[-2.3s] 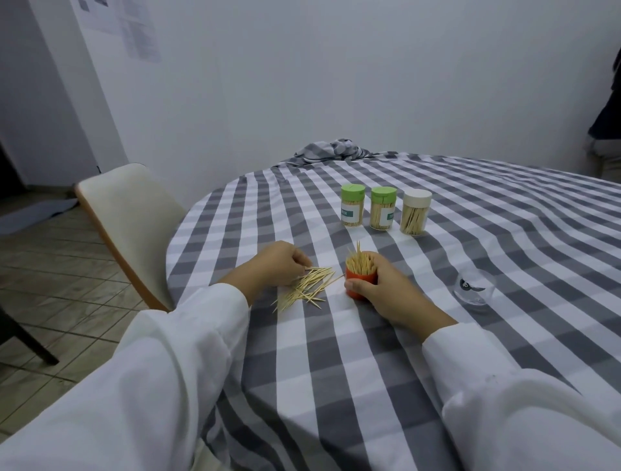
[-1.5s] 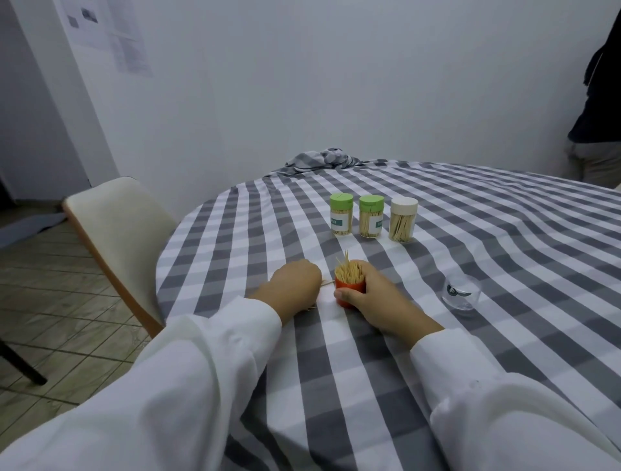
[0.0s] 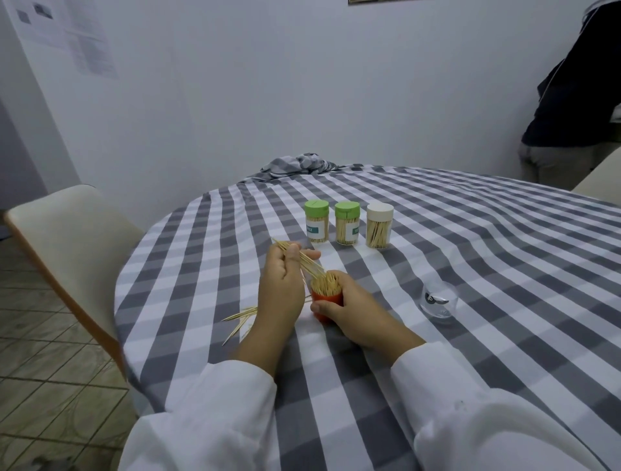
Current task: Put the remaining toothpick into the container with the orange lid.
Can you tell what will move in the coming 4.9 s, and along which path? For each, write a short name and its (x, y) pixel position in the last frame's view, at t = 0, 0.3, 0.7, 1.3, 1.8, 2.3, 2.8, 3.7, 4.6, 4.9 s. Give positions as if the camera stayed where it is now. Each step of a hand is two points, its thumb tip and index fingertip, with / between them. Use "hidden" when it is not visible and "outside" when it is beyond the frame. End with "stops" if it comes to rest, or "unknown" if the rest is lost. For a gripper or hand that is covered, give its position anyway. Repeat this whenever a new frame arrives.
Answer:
orange toothpick container: (327, 301) (327, 301) (328, 301) (329, 301) (328, 300) (330, 299) (330, 301) (331, 301) (343, 295) (342, 296)
bunch of wooden toothpicks: (302, 260) (277, 254) (314, 268) (328, 280) hidden hidden hidden hidden hidden hidden
bunch of wooden toothpicks: hidden hidden hidden hidden hidden (288, 312) (288, 312) (287, 309) (293, 312) (275, 310)
left hand: (292, 240)/(303, 245) (267, 237)/(279, 240) (309, 254)/(319, 252) (325, 258)/(338, 259) (306, 249)/(314, 244) (307, 277)/(312, 271) (285, 297)/(280, 282) (279, 285)/(280, 278) (299, 302)/(310, 296) (267, 295)/(277, 287)
right hand: (308, 298)/(318, 273) (308, 301)/(319, 274) (310, 299)/(318, 271) (310, 297)/(320, 267) (310, 302)/(317, 271) (312, 299)/(322, 272) (313, 300)/(323, 272) (313, 301)/(325, 271) (324, 296)/(341, 266) (323, 296)/(338, 267)

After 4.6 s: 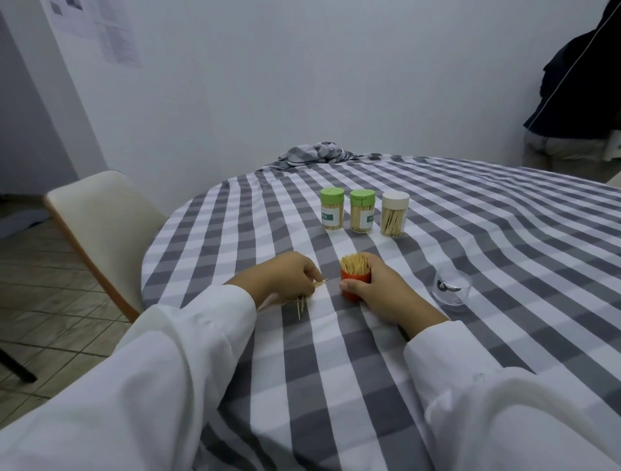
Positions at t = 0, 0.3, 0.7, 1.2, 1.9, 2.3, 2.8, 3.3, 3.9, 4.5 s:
bunch of wooden toothpicks: (306, 294) (288, 293) (288, 293) (292, 291) (297, 290) (306, 287) (319, 285) (309, 276) (319, 231) (341, 252)
left hand: (312, 286)/(323, 280) (281, 278)/(292, 271) (274, 284)/(269, 285) (275, 315)/(283, 291) (287, 275)/(297, 278) (307, 294)/(300, 287) (307, 293)/(304, 282) (301, 276)/(303, 274) (315, 219)/(327, 223) (341, 230)/(335, 225)
right hand: (336, 280)/(354, 252) (335, 279)/(351, 252) (330, 282)/(345, 254) stops

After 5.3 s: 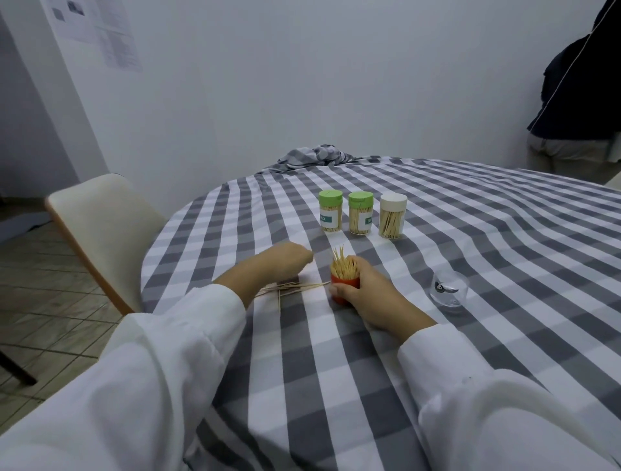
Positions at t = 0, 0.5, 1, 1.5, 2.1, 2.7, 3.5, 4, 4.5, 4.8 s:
bunch of wooden toothpicks: (289, 288) (295, 288) (304, 288) (303, 289) (307, 287) (318, 283) (299, 294) (289, 288) (303, 230) (319, 243)
left hand: (310, 255)/(307, 259) (280, 299)/(279, 292) (290, 298)/(277, 296) (294, 286)/(295, 290) (297, 291)/(290, 296) (318, 287)/(314, 270) (290, 293)/(292, 293) (274, 284)/(289, 280) (303, 224)/(307, 214) (320, 238)/(325, 229)

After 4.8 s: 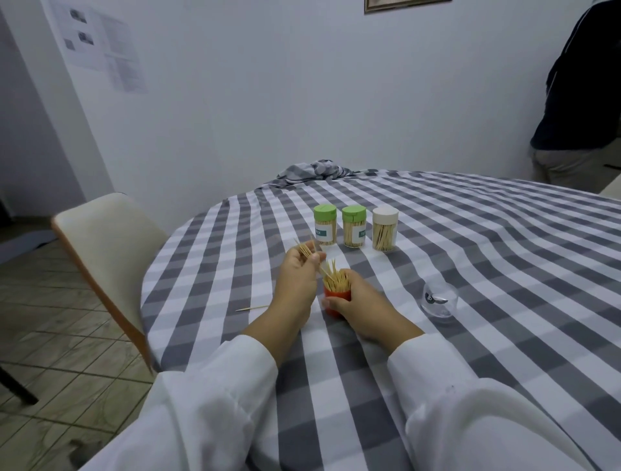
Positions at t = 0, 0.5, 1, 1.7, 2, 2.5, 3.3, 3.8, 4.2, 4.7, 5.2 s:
orange toothpick container: (337, 296) (338, 296) (343, 297) (344, 297) (349, 294) stops
few wooden toothpicks: hidden hidden (316, 298) (297, 313) (320, 293) (325, 302) (331, 308) (299, 250) (323, 250) (346, 270) hidden
left hand: (313, 252)/(317, 243) (323, 245)/(317, 235) (252, 307)/(263, 305) (290, 316)/(297, 312) (323, 287)/(323, 286) (320, 296)/(323, 293) (333, 305)/(336, 296) (308, 249)/(311, 252) (316, 239)/(325, 239) (340, 252)/(353, 251) (349, 300)/(340, 255)
right hand: (320, 295)/(333, 271) (321, 296)/(333, 272) (325, 298)/(337, 272) (327, 297)/(338, 270) (332, 294)/(344, 267) (332, 294)/(344, 266) (333, 294)/(345, 267) (332, 294)/(346, 265) (331, 292)/(345, 266) (330, 297)/(347, 264) (342, 271)/(348, 263)

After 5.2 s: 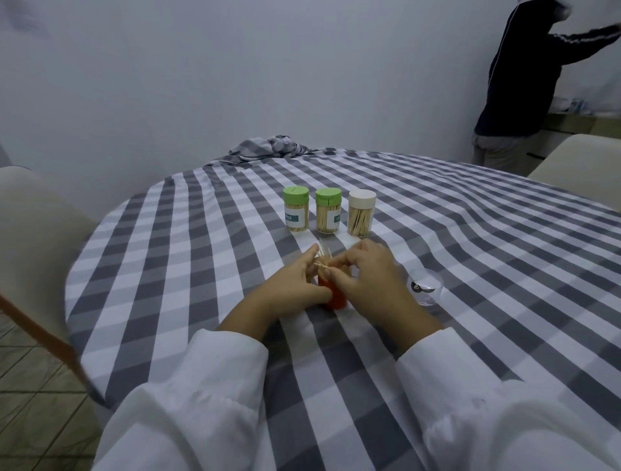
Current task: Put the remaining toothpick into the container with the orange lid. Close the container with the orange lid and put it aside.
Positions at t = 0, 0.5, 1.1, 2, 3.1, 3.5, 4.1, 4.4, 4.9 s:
orange toothpick container: (334, 290) (336, 288) (334, 285) (331, 285) (354, 285) stops
clear plastic lid: (425, 288) (425, 288) (425, 288) (425, 288) (393, 259) (368, 255) (366, 255) stops
left hand: (333, 294)/(318, 243) (348, 288)/(333, 249) (348, 303)/(338, 259) (345, 297)/(337, 263) (357, 298)/(353, 260) (355, 291)/(347, 258) (353, 284)/(343, 258) stops
right hand: (327, 263)/(330, 253) (355, 244)/(354, 242) (327, 252)/(336, 221) (331, 260)/(328, 244) (396, 236)/(397, 243) (377, 240)/(371, 246) (373, 240)/(369, 243) stops

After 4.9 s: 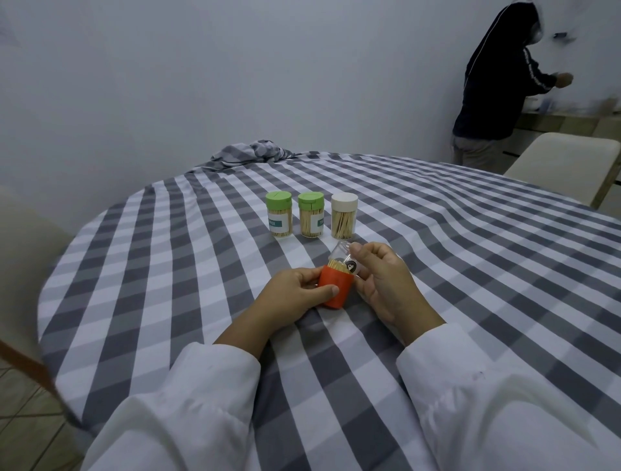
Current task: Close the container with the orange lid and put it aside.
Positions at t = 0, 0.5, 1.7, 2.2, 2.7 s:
orange toothpick container: (336, 286) (336, 285) (330, 287) (344, 271) (373, 222)
clear plastic lid: (344, 258) (343, 257) (333, 261) (346, 253) (377, 203)
left hand: (338, 285)/(326, 262) (337, 286)/(327, 263) (333, 295)/(326, 266) (348, 282)/(340, 253) (366, 233)/(334, 206)
right hand: (353, 243)/(354, 248) (350, 242)/(354, 246) (322, 268)/(336, 250) (335, 269)/(349, 233) (367, 219)/(386, 192)

